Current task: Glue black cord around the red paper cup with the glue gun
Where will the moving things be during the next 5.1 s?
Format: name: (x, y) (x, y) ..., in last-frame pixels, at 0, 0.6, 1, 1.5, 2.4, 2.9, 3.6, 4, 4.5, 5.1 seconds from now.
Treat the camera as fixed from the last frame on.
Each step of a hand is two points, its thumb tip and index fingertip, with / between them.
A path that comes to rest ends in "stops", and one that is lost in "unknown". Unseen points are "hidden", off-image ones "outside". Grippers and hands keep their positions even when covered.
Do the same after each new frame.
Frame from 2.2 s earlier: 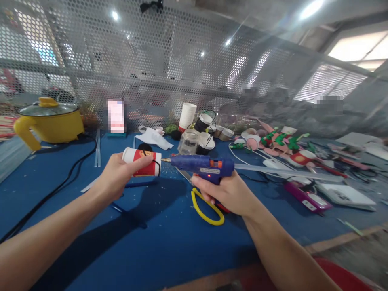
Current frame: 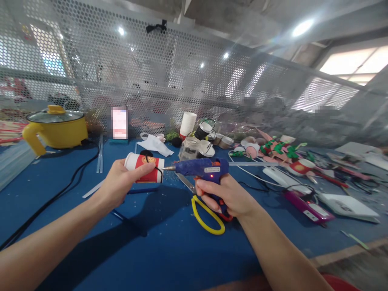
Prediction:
black cord: (158, 170) (159, 172) (160, 172) (160, 174) (158, 171) (160, 176) (159, 176) (161, 179) (159, 174) (159, 174)
left hand: (157, 163)/(155, 167) (158, 165)/(156, 167) (159, 165)/(157, 167) (159, 168)/(157, 170) (159, 165)/(156, 167) (159, 173)/(158, 173) (160, 173)/(157, 175) (162, 175)/(160, 178) (157, 169)/(155, 169) (158, 167)/(155, 169)

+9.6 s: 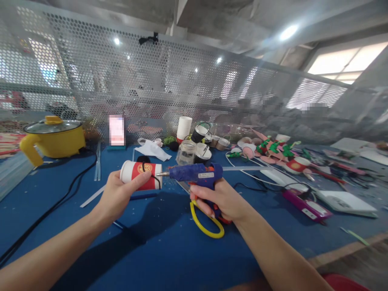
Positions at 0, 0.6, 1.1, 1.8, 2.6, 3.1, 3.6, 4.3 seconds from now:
red and white paper cup: (141, 175) (142, 175) (143, 177) (142, 174) (152, 183) (156, 187) stops
blue hot glue gun: (199, 174) (199, 174) (201, 167) (196, 138) (196, 144) stops
black cord: (155, 177) (154, 177) (156, 182) (155, 180) (156, 179) (163, 185) (173, 178) (173, 177)
left hand: (151, 172)/(150, 176) (151, 170)/(151, 172) (152, 178)/(151, 179) (153, 176)/(151, 179) (163, 193)/(162, 196) (165, 199)/(165, 199) (163, 184)/(160, 189) (162, 187)/(159, 189)
right hand: (190, 187)/(193, 198) (190, 188)/(194, 199) (192, 178)/(196, 191) (193, 140)/(193, 144) (157, 167)/(160, 179) (159, 169)/(162, 174) (171, 159)/(170, 156) (171, 159)/(170, 158)

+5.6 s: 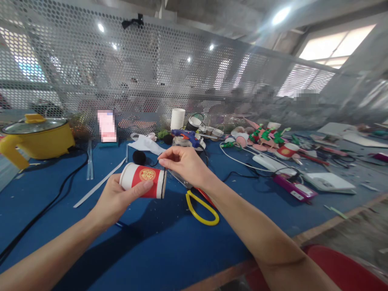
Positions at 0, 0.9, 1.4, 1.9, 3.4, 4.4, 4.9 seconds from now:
red and white paper cup: (144, 180) (142, 181) (140, 178) (151, 183) (149, 189) (143, 183) (139, 180)
blue hot glue gun: (188, 136) (188, 136) (188, 136) (188, 136) (188, 136) (196, 137) (194, 171)
black cord: (164, 177) (163, 179) (157, 173) (170, 178) (159, 188) (155, 182) (151, 177)
left hand: (151, 183)/(147, 186) (152, 177)/(150, 178) (148, 165)/(152, 167) (161, 196)/(159, 196) (158, 181)/(155, 190) (154, 176)/(152, 180) (148, 170)/(146, 174)
right hand: (159, 162)/(159, 161) (156, 166)/(156, 166) (163, 161)/(162, 163) (171, 166)/(170, 179) (194, 129)/(192, 132) (190, 155)/(186, 151) (186, 184)/(194, 194)

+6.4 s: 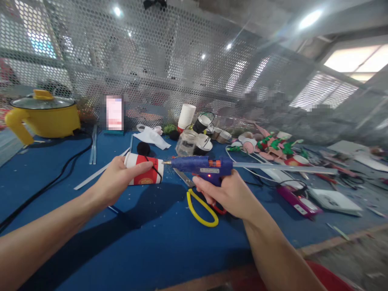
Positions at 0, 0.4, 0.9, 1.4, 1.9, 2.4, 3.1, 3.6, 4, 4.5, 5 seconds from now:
blue hot glue gun: (206, 167) (208, 167) (206, 164) (207, 166) (208, 167) (208, 166) (210, 162) stops
black cord: (157, 171) (157, 171) (158, 171) (157, 169) (157, 168) (157, 169) (159, 174) (158, 176) (159, 179) (157, 177) (156, 174)
left hand: (156, 164)/(154, 169) (156, 164)/(155, 166) (155, 164)/(156, 167) (152, 160)/(159, 165) (151, 159)/(160, 162) (154, 161)/(159, 166) (158, 166)/(156, 167) (156, 171)/(157, 171) (158, 179)/(156, 181) (155, 174)/(155, 176) (154, 168)/(154, 168)
right hand: (195, 179)/(203, 193) (196, 180)/(206, 195) (194, 176)/(200, 192) (194, 180)/(201, 195) (196, 182)/(202, 196) (196, 181)/(201, 195) (198, 174)/(202, 190) (199, 174)/(204, 192) (199, 171)/(205, 189) (200, 174)/(204, 191) (199, 175)/(204, 193)

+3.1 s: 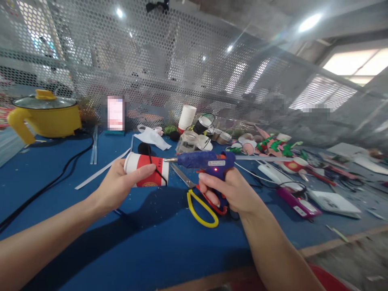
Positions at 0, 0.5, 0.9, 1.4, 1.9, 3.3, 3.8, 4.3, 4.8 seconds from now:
red and white paper cup: (147, 170) (146, 168) (147, 169) (145, 167) (144, 167) (147, 169) (145, 167) (145, 167) (155, 179)
blue hot glue gun: (211, 162) (212, 162) (211, 159) (211, 161) (210, 162) (208, 153) (200, 124) (194, 132) (199, 134)
left hand: (159, 166)/(157, 167) (157, 171)/(158, 171) (159, 179)/(157, 181) (156, 174)/(156, 176) (155, 168)/(155, 168) (159, 171)/(158, 173) (157, 168)/(157, 171) (156, 167)/(156, 170) (162, 190)/(158, 197)
right hand: (199, 175)/(203, 190) (199, 174)/(204, 192) (199, 172)/(205, 189) (200, 174)/(205, 192) (199, 175)/(204, 194) (199, 166)/(194, 171) (194, 125)/(195, 133) (196, 127)/(198, 135) unknown

